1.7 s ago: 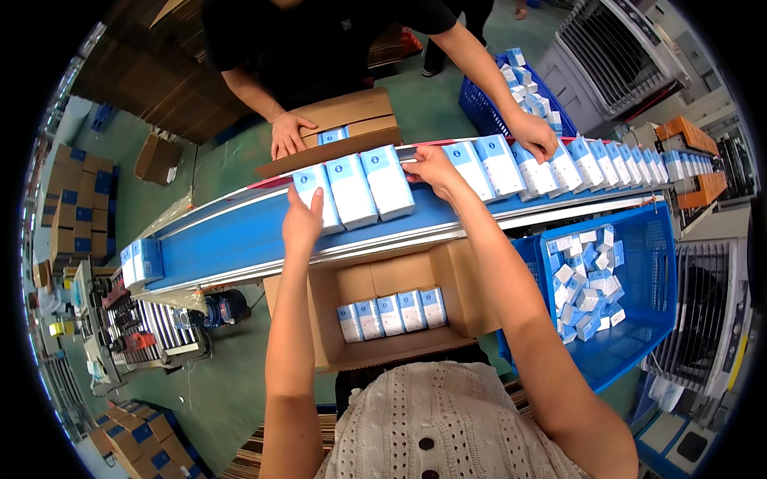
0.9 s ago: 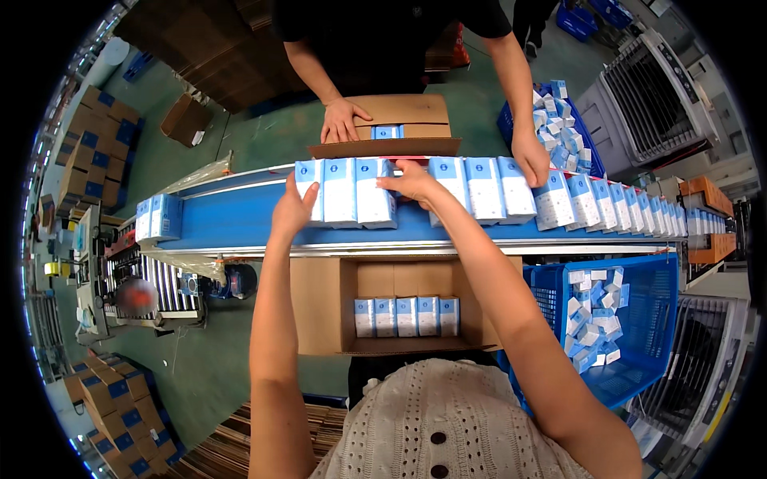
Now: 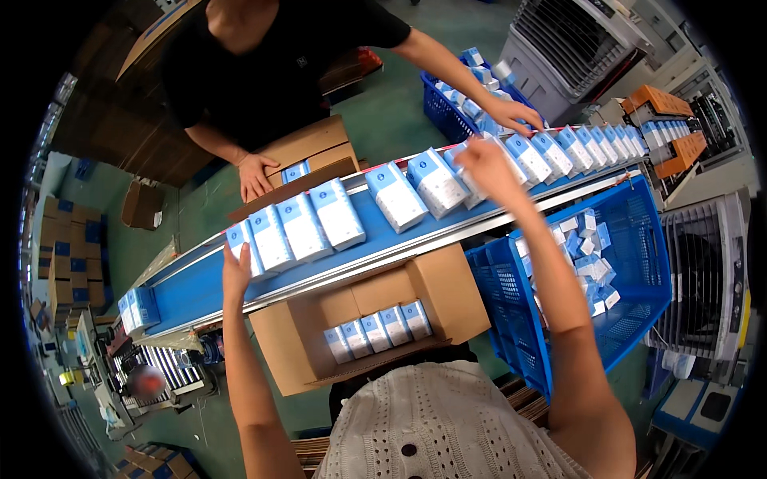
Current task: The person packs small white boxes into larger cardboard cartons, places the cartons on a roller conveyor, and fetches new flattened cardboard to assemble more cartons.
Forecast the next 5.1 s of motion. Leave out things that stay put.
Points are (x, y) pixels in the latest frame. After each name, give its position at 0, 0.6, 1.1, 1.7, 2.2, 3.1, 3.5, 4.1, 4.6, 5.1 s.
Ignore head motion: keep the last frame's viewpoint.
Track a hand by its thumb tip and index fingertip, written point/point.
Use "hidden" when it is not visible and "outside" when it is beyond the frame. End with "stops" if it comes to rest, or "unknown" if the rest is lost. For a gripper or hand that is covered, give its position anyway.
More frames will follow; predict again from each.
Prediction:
row of white and blue boxes: (294, 230) (297, 228) (283, 236) (229, 258) (373, 316) (392, 296) stops
row of white and blue boxes: hidden (431, 182) (431, 182) (431, 182) (431, 182) (290, 231) (312, 218) (399, 336) (401, 335) (405, 334)
left hand: (246, 245)/(232, 238) (236, 244)/(228, 235) (231, 251)/(217, 244) (202, 268)/(191, 264) (339, 329)/(308, 314) (220, 246)/(217, 254) (260, 229)/(241, 232) (367, 334)/(362, 328) (405, 318)/(392, 303) (407, 349)/(420, 316)
right hand: (462, 148)/(471, 153) (362, 193)/(380, 193) (310, 228)/(306, 222) (256, 248)/(284, 220) (415, 315)/(431, 293) (447, 175)/(453, 180) (356, 196)/(383, 178) (463, 324)/(462, 323) (461, 322)/(463, 322) (483, 266)/(485, 266)

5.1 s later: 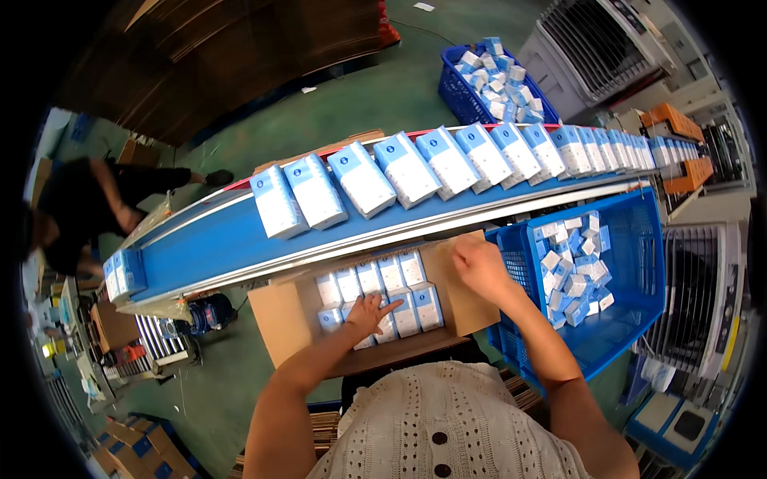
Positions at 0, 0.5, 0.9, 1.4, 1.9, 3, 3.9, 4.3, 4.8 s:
row of white and blue boxes: (363, 180) (341, 184) (358, 230) (380, 273) (399, 273) stops
row of white and blue boxes: hidden (499, 166) (499, 166) (499, 166) (499, 166) (420, 321) (431, 325) stops
row of white and blue boxes: hidden hidden hidden hidden hidden (534, 156) (534, 156) (453, 168) (418, 180)
left hand: (380, 331)/(397, 299) (274, 184)/(254, 191) (286, 270)/(244, 253) (351, 285)/(320, 272) (349, 272)/(348, 270) (362, 347)/(356, 343) (334, 201)/(330, 192) (400, 162)/(366, 157) (364, 192)/(308, 176)
right hand: (458, 252)/(461, 252) (390, 161)/(415, 158) (436, 237)/(465, 205) (413, 275)/(422, 266) (474, 246)/(473, 249) (489, 321)/(486, 319) (592, 197)/(591, 204) (527, 147)/(531, 153) (497, 169)/(513, 159)

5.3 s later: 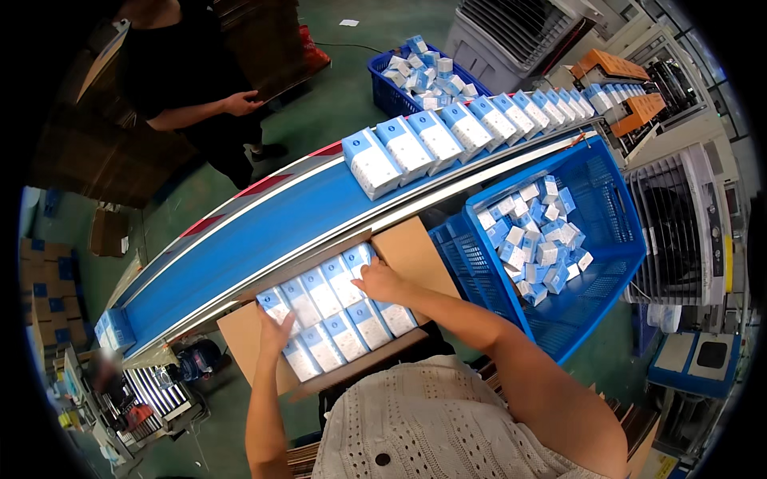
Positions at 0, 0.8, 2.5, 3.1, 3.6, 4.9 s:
brown cardboard carton: (342, 314) (356, 308) (377, 337) (326, 378) (197, 412) (127, 361)
row of white and blue boxes: (321, 291) (345, 286) hidden hidden hidden hidden
left hand: (294, 316)/(268, 301) (321, 334)/(312, 310) (299, 358)/(285, 350) (257, 413)/(271, 405) (139, 417)/(146, 423) (146, 380)/(145, 377)
right hand: (357, 285)/(371, 278) (441, 238)/(450, 238) (448, 344)/(442, 331) (318, 343)/(318, 357) (209, 387)/(207, 389) (258, 443)/(262, 441)

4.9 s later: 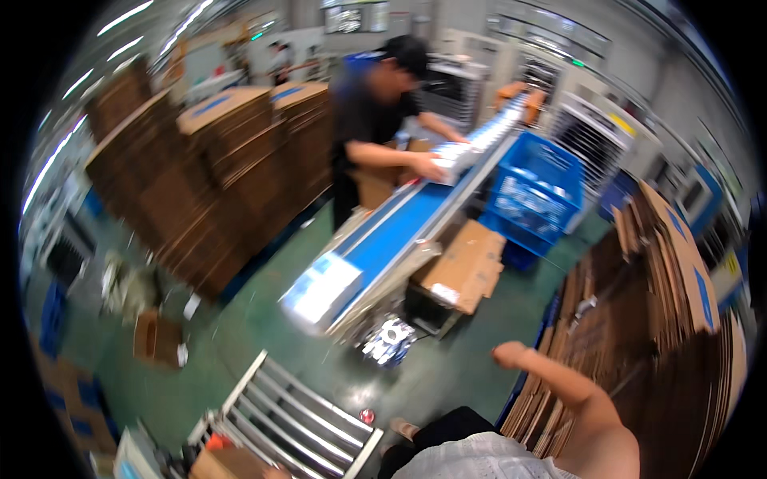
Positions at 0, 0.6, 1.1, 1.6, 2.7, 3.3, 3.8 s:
brown cardboard carton: hidden (694, 307) (692, 266) (568, 154) (492, 197) (492, 200) (486, 210)
left hand: (282, 464)/(275, 467) (442, 346)/(438, 342) (489, 295)/(483, 298) (512, 174)/(510, 162) (523, 226)/(517, 226) (506, 222)/(496, 217) (504, 220)/(491, 221)
right hand: (499, 360)/(498, 360) (660, 240)/(664, 246) (671, 220)/(670, 223) (608, 150)/(604, 147) (463, 179)/(462, 177) (493, 168)/(493, 178) (472, 146)/(470, 145)

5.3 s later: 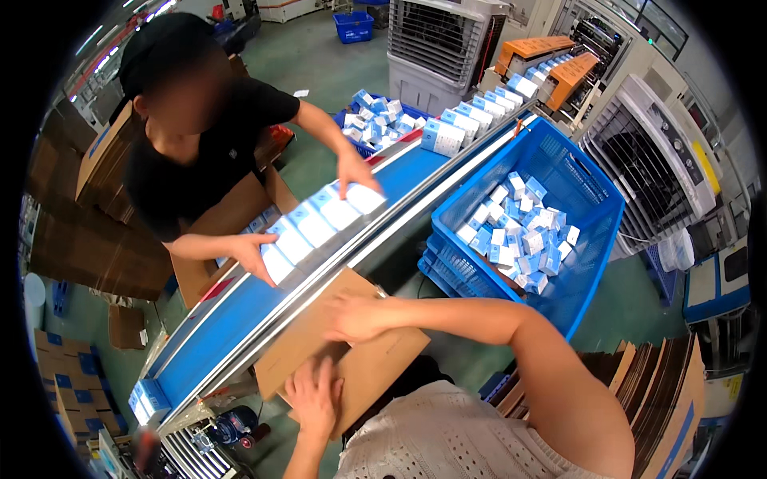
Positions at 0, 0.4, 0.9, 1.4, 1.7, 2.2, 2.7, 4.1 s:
brown cardboard carton: (342, 353) (311, 382) (342, 347) (349, 347) (345, 364) (317, 370) (339, 361) (308, 374)
left hand: (340, 385)/(326, 361) (248, 438)/(238, 430) (267, 414)/(284, 401) (296, 402)/(277, 391) (282, 413)/(276, 407) (263, 418)/(271, 418) (315, 390)/(317, 391) (176, 381)/(180, 381)
right hand: (330, 337)/(338, 328) (341, 297)/(351, 294) (321, 390)/(304, 372) (391, 330)/(395, 311) (389, 339)/(402, 323) (367, 336)/(373, 322) (398, 315)/(392, 308) (375, 339)/(374, 332)

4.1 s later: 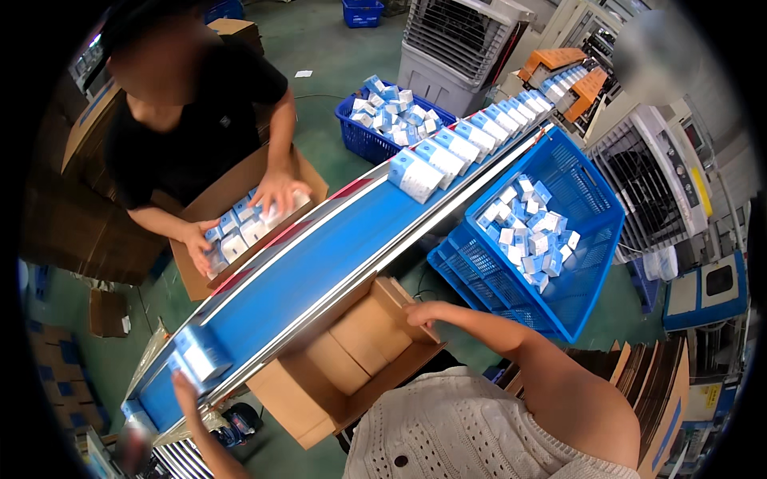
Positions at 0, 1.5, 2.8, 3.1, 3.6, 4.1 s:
brown cardboard carton: (348, 357) (352, 346) (374, 357) stops
row of white and blue boxes: (200, 353) (330, 235) (371, 364) (375, 366) (388, 359) (378, 365)
small white and blue box: hidden hidden (404, 345) (407, 339) (423, 321) (424, 339)
left hand: (181, 367)/(185, 367) (308, 360)/(301, 349) (328, 390)/(325, 367) (353, 370)/(353, 352) (422, 327)/(425, 314) (405, 360)/(409, 345)
right hand: (418, 320)/(413, 313) (407, 323)/(412, 321) (404, 351)/(401, 338) (415, 356)/(407, 349) (427, 322)/(428, 308) (433, 353)/(430, 347)

